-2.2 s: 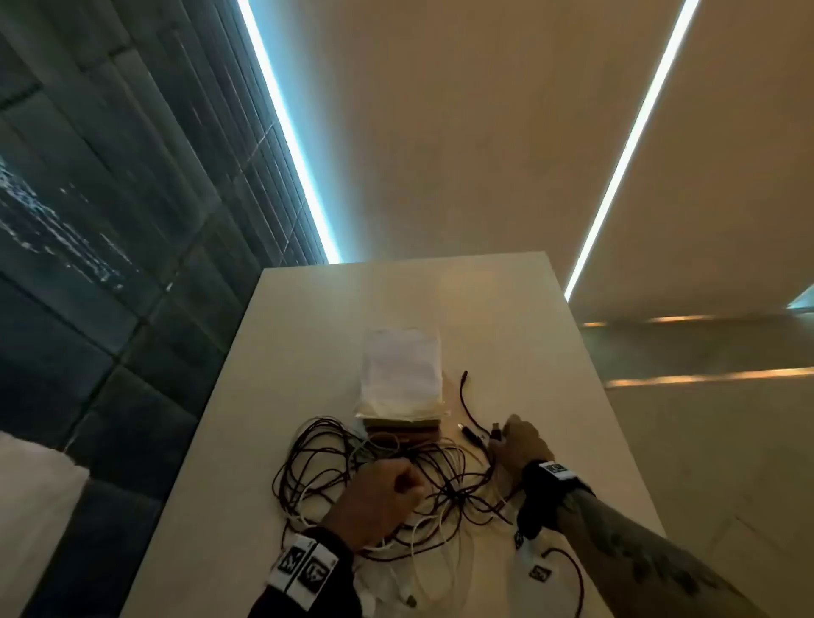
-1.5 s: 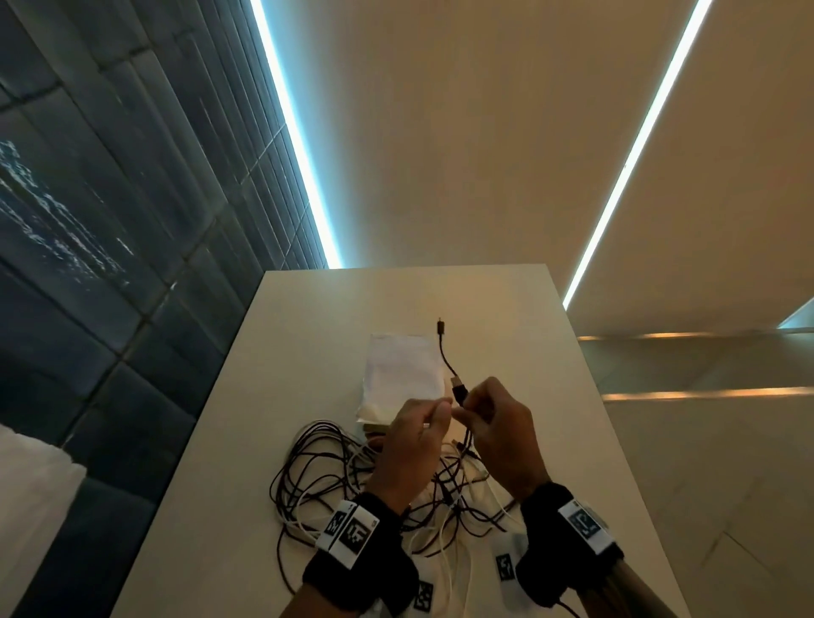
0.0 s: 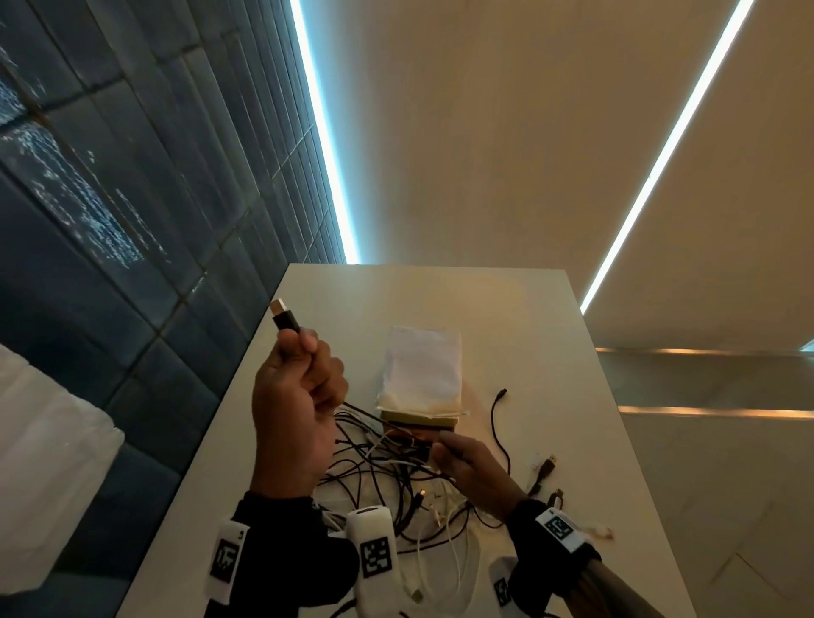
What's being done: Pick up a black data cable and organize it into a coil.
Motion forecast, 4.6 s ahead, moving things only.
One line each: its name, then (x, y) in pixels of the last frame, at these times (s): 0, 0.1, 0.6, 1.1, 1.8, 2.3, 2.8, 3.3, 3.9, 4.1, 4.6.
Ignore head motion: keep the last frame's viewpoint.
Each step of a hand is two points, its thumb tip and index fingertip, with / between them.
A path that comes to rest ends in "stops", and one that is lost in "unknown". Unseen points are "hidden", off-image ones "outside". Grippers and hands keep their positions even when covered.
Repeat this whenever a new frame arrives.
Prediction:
black USB cable: (333, 398) (336, 405) (395, 382) (370, 392) (369, 396) (373, 381) (359, 376) (326, 375) (357, 380) (357, 374) (343, 368)
left hand: (306, 333)/(318, 348) (305, 335)/(321, 353) (360, 345)/(384, 372) (331, 350)/(347, 369) (315, 353)/(334, 371) (334, 343)/(352, 365) (322, 339)/(339, 364) (291, 335)/(310, 357) (311, 342)/(330, 364) (316, 340)/(334, 365) (299, 339)/(319, 364)
right hand: (431, 444)/(431, 464) (436, 437)/(438, 457) (405, 411)/(407, 435) (426, 437)/(432, 464) (431, 392)/(427, 403) (405, 421)/(404, 442) (417, 427)/(423, 451) (417, 412)/(412, 426) (377, 426)/(372, 440) (397, 437)/(398, 456) (409, 442)/(410, 458)

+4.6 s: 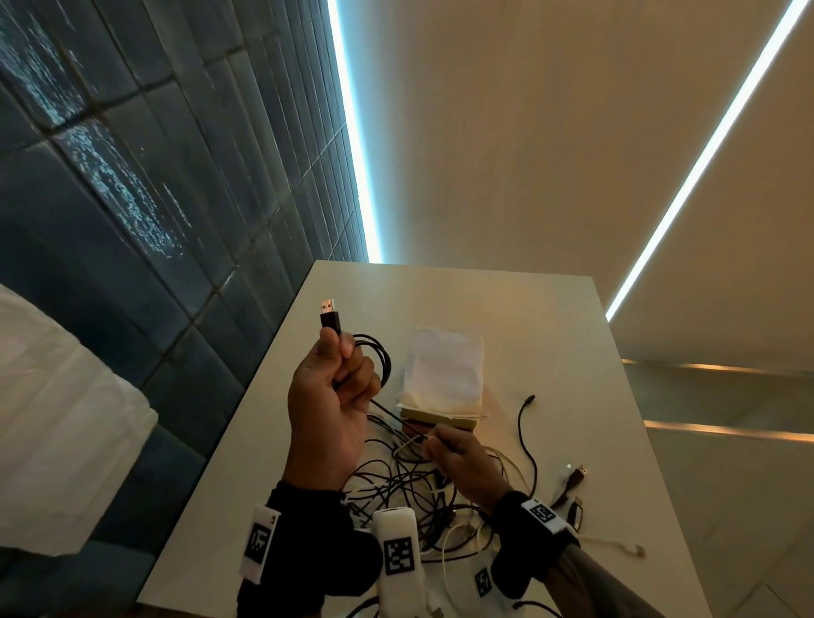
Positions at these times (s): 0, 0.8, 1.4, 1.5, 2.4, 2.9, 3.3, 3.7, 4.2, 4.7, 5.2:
black USB cable: (369, 363) (379, 368) (375, 369) (378, 371) (370, 387) (367, 365) (354, 366) (333, 361) (348, 376) (348, 372) (312, 363)
left hand: (331, 332)/(349, 357) (342, 332)/(367, 356) (340, 329)/(358, 357) (346, 328)/(361, 360) (344, 344)/(365, 365) (327, 326)/(345, 349) (314, 329)/(330, 351) (293, 321)/(311, 343) (320, 337)/(340, 357) (308, 332)/(324, 357) (270, 327)/(286, 350)
right hand: (428, 440)/(429, 456) (390, 391)/(388, 401) (420, 428)/(420, 448) (422, 429)/(420, 449) (392, 390)/(394, 397) (400, 421)/(405, 448) (393, 427)/(396, 456) (397, 412)/(395, 430) (367, 397)/(369, 403) (382, 420)/(389, 443) (394, 429)/(396, 447)

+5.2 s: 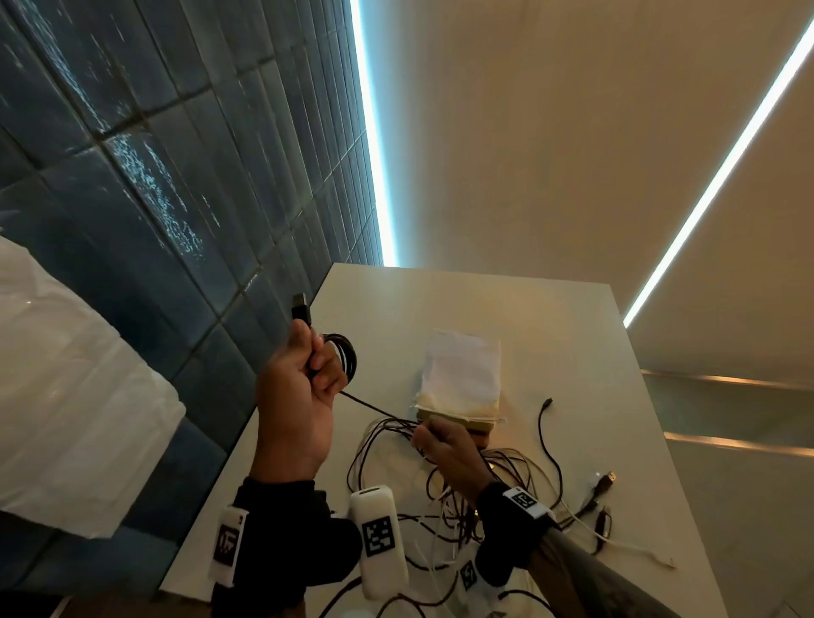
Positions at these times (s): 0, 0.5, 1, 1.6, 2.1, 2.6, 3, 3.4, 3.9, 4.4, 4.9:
black USB cable: (337, 361) (364, 379) (378, 367) (348, 368) (365, 383) (379, 366) (361, 364) (351, 374) (369, 386) (371, 374) (335, 364)
left hand: (301, 324)/(317, 346) (336, 341)/(355, 359) (341, 327)/(355, 353) (314, 330)/(331, 357) (341, 345)/(363, 361) (341, 331)/(359, 351) (320, 329)/(339, 353) (321, 337)/(337, 360) (348, 351)/(367, 368) (339, 336)/(354, 359) (297, 328)/(316, 355)
right hand: (413, 429)/(415, 446) (388, 383)/(390, 388) (413, 429)/(407, 446) (410, 432)/(405, 450) (387, 376)/(390, 383) (390, 401)/(386, 421) (408, 429)/(403, 450) (412, 426)/(416, 437) (390, 398)/(396, 404) (404, 430)/(405, 458) (400, 440)/(397, 462)

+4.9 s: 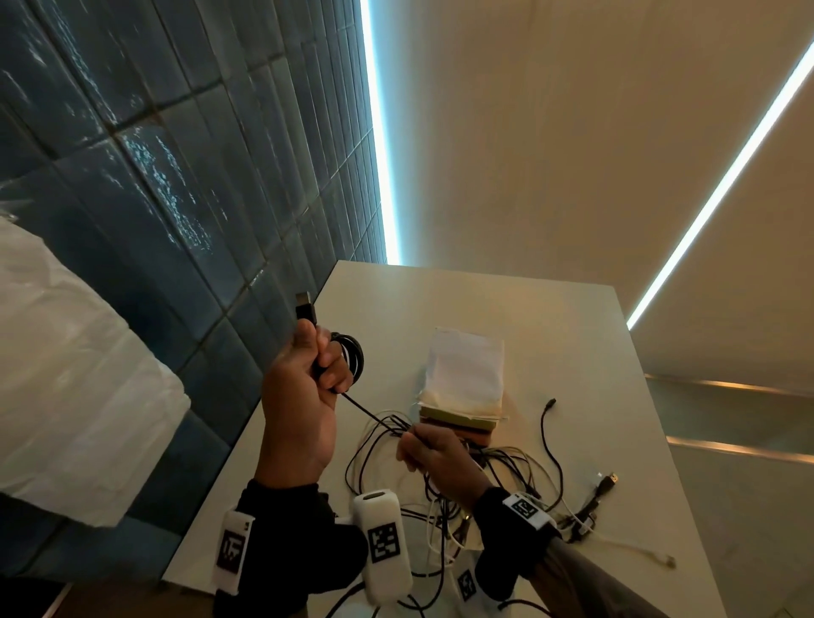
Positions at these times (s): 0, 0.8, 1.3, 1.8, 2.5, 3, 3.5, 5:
black USB cable: (342, 359) (380, 375) (375, 377) (364, 363) (399, 398) (393, 395) (387, 397) (412, 417)
tangle of black and white cables: (443, 499) (443, 499) (443, 499) (443, 499) (449, 471) (441, 472) (455, 471) (455, 476)
left hand: (306, 322)/(325, 349) (350, 340)/(368, 358) (343, 345)/(360, 364) (328, 329)/(343, 351) (387, 372)/(402, 388) (363, 368)/(378, 381) (355, 375)/(370, 388) (437, 408)/(442, 419)
right hand: (404, 436)/(400, 458) (390, 403)/(394, 407) (404, 416)/(409, 442) (417, 430)/(416, 457) (413, 386)/(411, 390) (416, 439)/(428, 425) (433, 437)/(444, 424) (454, 420)/(448, 403)

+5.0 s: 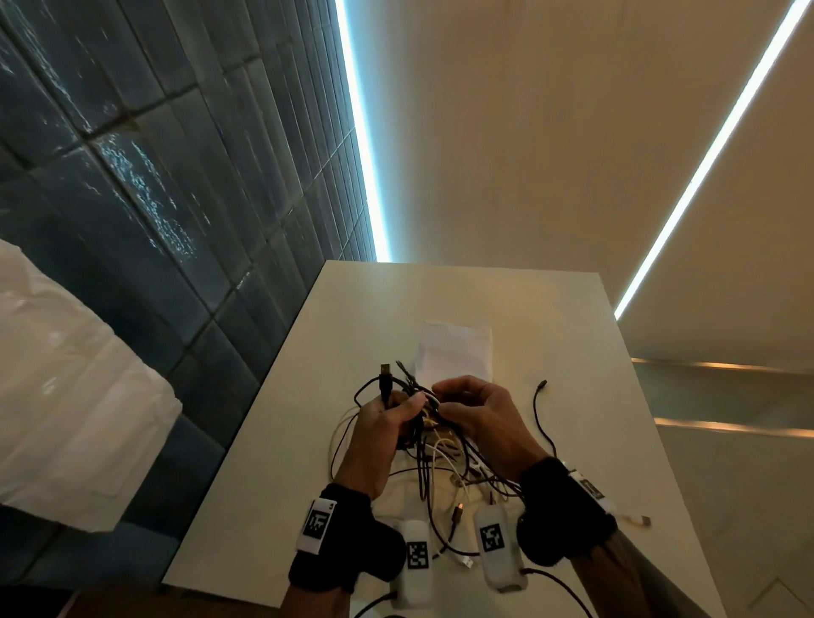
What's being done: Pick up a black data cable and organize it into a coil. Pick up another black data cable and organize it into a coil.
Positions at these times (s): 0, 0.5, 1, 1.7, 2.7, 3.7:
black USB cable: (399, 408) (397, 402) (407, 406) (386, 411) (372, 388) (341, 376)
tangle of black and white cables: (439, 459) (438, 455) (442, 463) (438, 449) (434, 468) (438, 489)
left hand: (424, 397)/(428, 407) (417, 398)/(424, 400) (427, 406)/(434, 408) (389, 388)/(396, 398) (351, 342)/(358, 353) (314, 354)/(335, 355)
right hand: (441, 408)/(435, 392) (429, 404)/(433, 401) (442, 412)/(449, 410) (461, 392)/(461, 397) (461, 432)/(471, 440) (556, 428)/(574, 450)

